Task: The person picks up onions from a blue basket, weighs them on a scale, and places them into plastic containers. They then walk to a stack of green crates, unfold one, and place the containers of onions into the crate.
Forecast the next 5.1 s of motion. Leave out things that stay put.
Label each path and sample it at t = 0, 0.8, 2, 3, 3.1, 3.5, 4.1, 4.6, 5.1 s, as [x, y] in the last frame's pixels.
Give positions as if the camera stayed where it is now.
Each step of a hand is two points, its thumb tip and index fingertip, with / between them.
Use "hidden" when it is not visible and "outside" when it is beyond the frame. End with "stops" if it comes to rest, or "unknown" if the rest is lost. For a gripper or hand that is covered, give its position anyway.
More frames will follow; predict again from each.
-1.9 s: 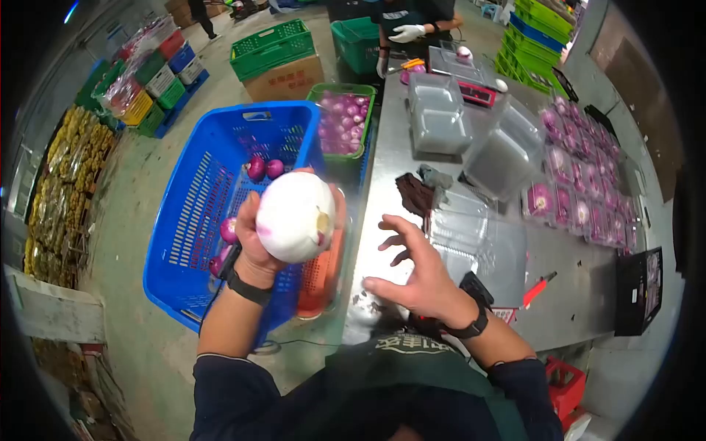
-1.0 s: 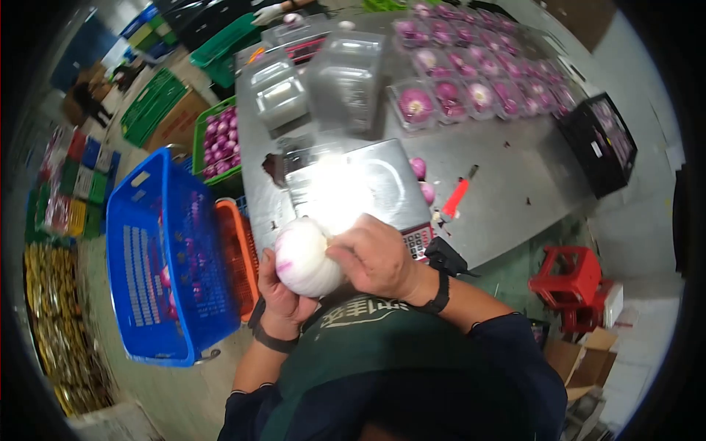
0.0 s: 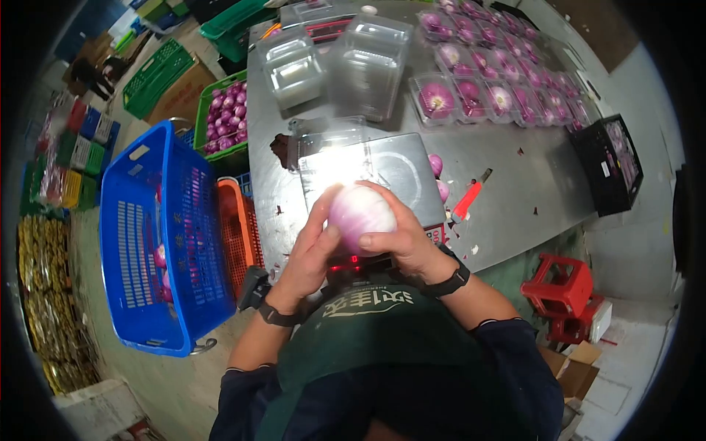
large white onion: [360, 218] [352, 204] [352, 204] [519, 177] [538, 171] [558, 151] stops
clear plastic clamshell container: [334, 160] [334, 160] [354, 203] [511, 184] [532, 174] [558, 154] stops
clear plastic clamshell container: hidden hidden hidden hidden hidden hidden [377, 42] [372, 31] [343, 179]
left hand: [345, 230]/[336, 187] [297, 230]/[288, 223] [322, 235]/[317, 227] [422, 213]/[417, 207] [397, 209]/[391, 203] [199, 260]/[192, 259] [166, 296]/[179, 319] [166, 295]/[177, 310] [125, 285]/[127, 290]
right hand: [363, 237]/[358, 188] [362, 197]/[374, 166] [405, 227]/[404, 209] [537, 188]/[525, 189] [549, 178]/[539, 181] [537, 137]/[547, 136] [358, 65]/[365, 68] [356, 66]/[369, 65] [351, 234]/[359, 224]

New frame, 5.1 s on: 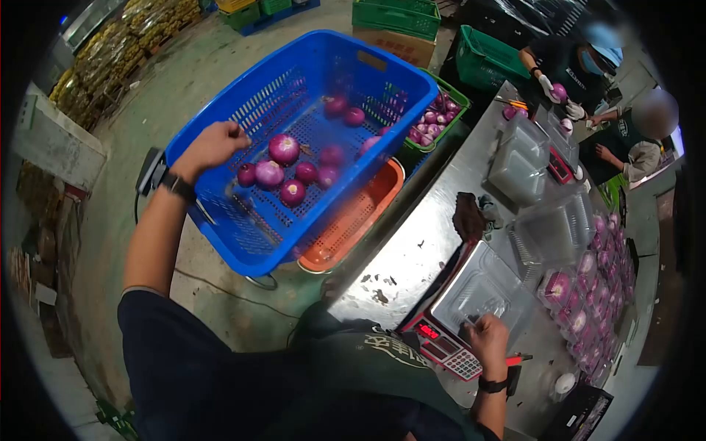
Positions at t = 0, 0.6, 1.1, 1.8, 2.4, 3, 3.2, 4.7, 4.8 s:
large red onion: [284, 149] [291, 145] [303, 99] [453, 304] [484, 319] stops
clear plastic clamshell container: [493, 289] [484, 288] [484, 288] [484, 288] [484, 288] [489, 296] [486, 288] [485, 314] [485, 314]
left hand: [249, 142]/[241, 144] [295, 160]/[293, 137] [295, 69]/[327, 89] [471, 345]/[480, 292] [495, 334]/[511, 301] [439, 304]/[437, 294] [453, 325]/[449, 317] [474, 288]/[466, 283] [474, 282]/[462, 276]
right hand: [466, 329]/[480, 331] [452, 328]/[472, 319] [476, 320]/[493, 317] [471, 350]/[502, 328] [502, 375]/[513, 370] [533, 297]/[532, 295] [527, 282]/[530, 276] [499, 361]/[505, 350] [502, 365]/[508, 356]

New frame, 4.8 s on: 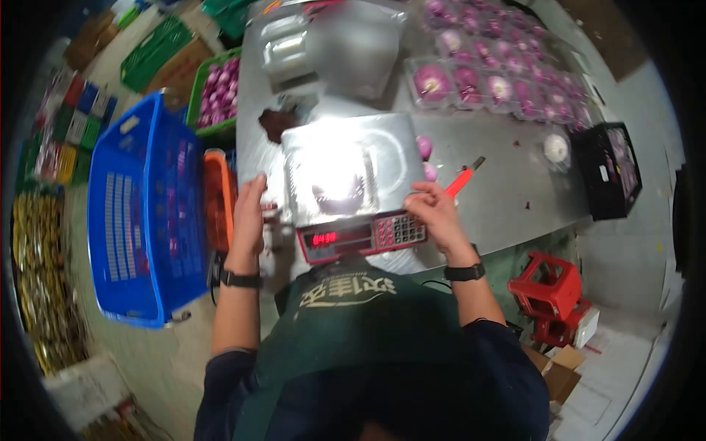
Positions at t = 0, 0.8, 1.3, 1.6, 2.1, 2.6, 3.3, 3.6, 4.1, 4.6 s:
large red onion: [339, 190] [432, 197] [534, 145] [532, 134] stops
clear plastic clamshell container: [331, 182] [427, 195] [529, 148] [531, 140] stops
round red onion: [153, 252] [153, 252] [153, 252] [153, 252] [153, 252] [153, 252] [133, 233] [106, 208] [200, 172] [285, 175]
clear plastic clamshell container: hidden hidden hidden hidden [374, 30] [381, 43] [356, 153] stops
left hand: [260, 178]/[268, 180] [424, 195]/[400, 163] [370, 180]/[366, 173] [265, 176]/[264, 172] [115, 254]/[116, 250] [119, 248]/[115, 248] [135, 226]/[136, 223] [92, 199]/[113, 189] [134, 207]/[137, 208] [180, 245]/[174, 232]
right hand: [407, 203]/[413, 187] [456, 203]/[457, 188] [536, 154]/[533, 161] [510, 122]/[521, 119] [342, 43]/[345, 37] [348, 41]/[364, 39] [237, 212]/[237, 179] [146, 234]/[137, 187] [187, 198]/[208, 143] [274, 191]/[301, 149]

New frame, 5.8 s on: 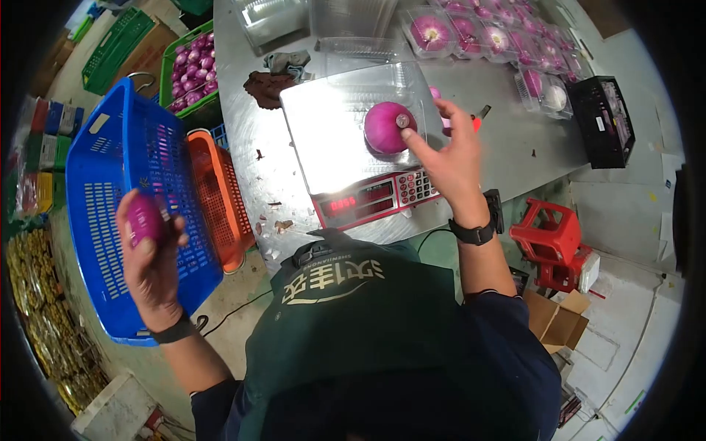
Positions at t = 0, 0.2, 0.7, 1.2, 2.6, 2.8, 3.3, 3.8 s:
round red onion: [389, 128] [388, 126] [401, 117] [401, 125] [463, 127] [483, 124] [516, 94] [516, 94]
small dark red onion: [147, 220] [231, 177] [355, 137] [359, 144] [430, 123] [456, 110] [510, 75] [510, 75]
clear plastic clamshell container: [367, 110] [367, 110] [367, 110] [367, 110] [442, 128] [467, 123] [518, 86] [518, 86]
red-handled knife: [478, 121] [478, 121] [478, 121] [478, 121] [478, 121] [478, 121] [478, 121] [455, 128]
left hand: [147, 241]/[136, 192] [252, 203]/[226, 142] [367, 152]/[357, 110] [318, 151]/[297, 132] [418, 140]/[413, 136] [397, 117]/[389, 110] [297, 138]/[297, 140] [309, 147]/[307, 142]
right hand: [407, 133]/[437, 102] [374, 143]/[389, 103] [399, 134]/[408, 88] [410, 110]/[428, 87] [492, 138]/[489, 126] [512, 134]/[494, 128] [492, 123]/[501, 121] [460, 140]/[462, 126]

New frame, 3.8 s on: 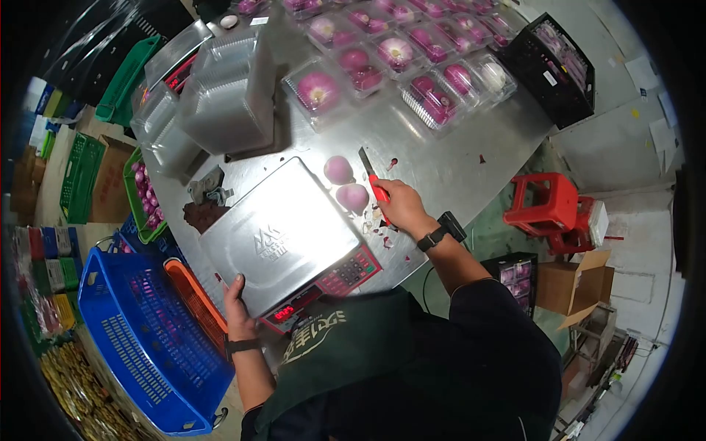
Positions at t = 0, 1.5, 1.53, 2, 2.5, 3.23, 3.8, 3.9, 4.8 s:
clear plastic clamshell container: hidden [195, 141] [201, 160] [231, 267] stops
oval dark red onion: hidden [110, 343] [110, 343] [122, 301] [117, 312] [117, 381] [193, 366] [194, 362] [186, 348]
split red onion: [353, 198] [353, 198] [353, 198] hidden hidden [348, 197] [342, 203] [331, 212] [247, 284]
left hand: [239, 277]/[242, 265] [112, 373]/[112, 373] [112, 365]/[112, 366] [126, 297]/[122, 304] [115, 307]/[115, 302] [129, 392]/[102, 353] [179, 371]/[176, 330] [186, 372]/[179, 329] [171, 358]/[187, 325]
right hand: [381, 202]/[378, 185] [202, 237]/[203, 227] [210, 257]/[209, 248] [240, 346]/[230, 330] [230, 343]/[227, 324] [346, 213]/[356, 184] [353, 195]/[328, 198] [339, 209]/[313, 208] [241, 322]/[228, 283]

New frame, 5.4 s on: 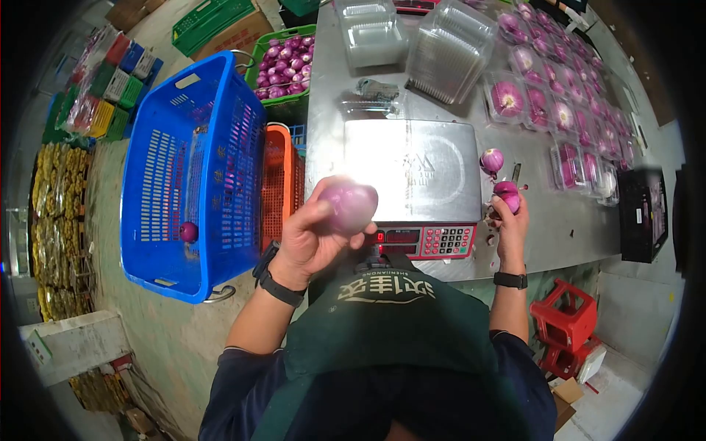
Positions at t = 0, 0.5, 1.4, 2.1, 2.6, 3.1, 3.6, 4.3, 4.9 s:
oval dark red onion: [346, 207] [365, 264] [333, 319] hidden hidden hidden hidden hidden hidden
split red onion: [506, 197] [505, 196] [480, 265] [492, 207] [411, 176] [382, 171] [383, 161] [440, 173] [508, 201]
large pale purple onion: [241, 134] [241, 134] [241, 134] [241, 134] [241, 134] [241, 134] [239, 135] [232, 135] [371, 178]
left hand: [325, 203]/[350, 177] [346, 262]/[366, 233] [329, 313]/[333, 309] [265, 306]/[267, 303] [90, 229]/[90, 217] [195, 143]/[192, 144] [241, 133]/[244, 128] [225, 143]/[239, 110] [347, 165]/[323, 136]
right hand: [495, 197]/[505, 187] [499, 197]/[501, 189] [487, 259]/[485, 246] [491, 225]/[490, 186] [442, 180]/[411, 158] [422, 164]/[395, 160] [424, 149]/[403, 140] [469, 173]/[441, 158] [526, 202]/[506, 187]

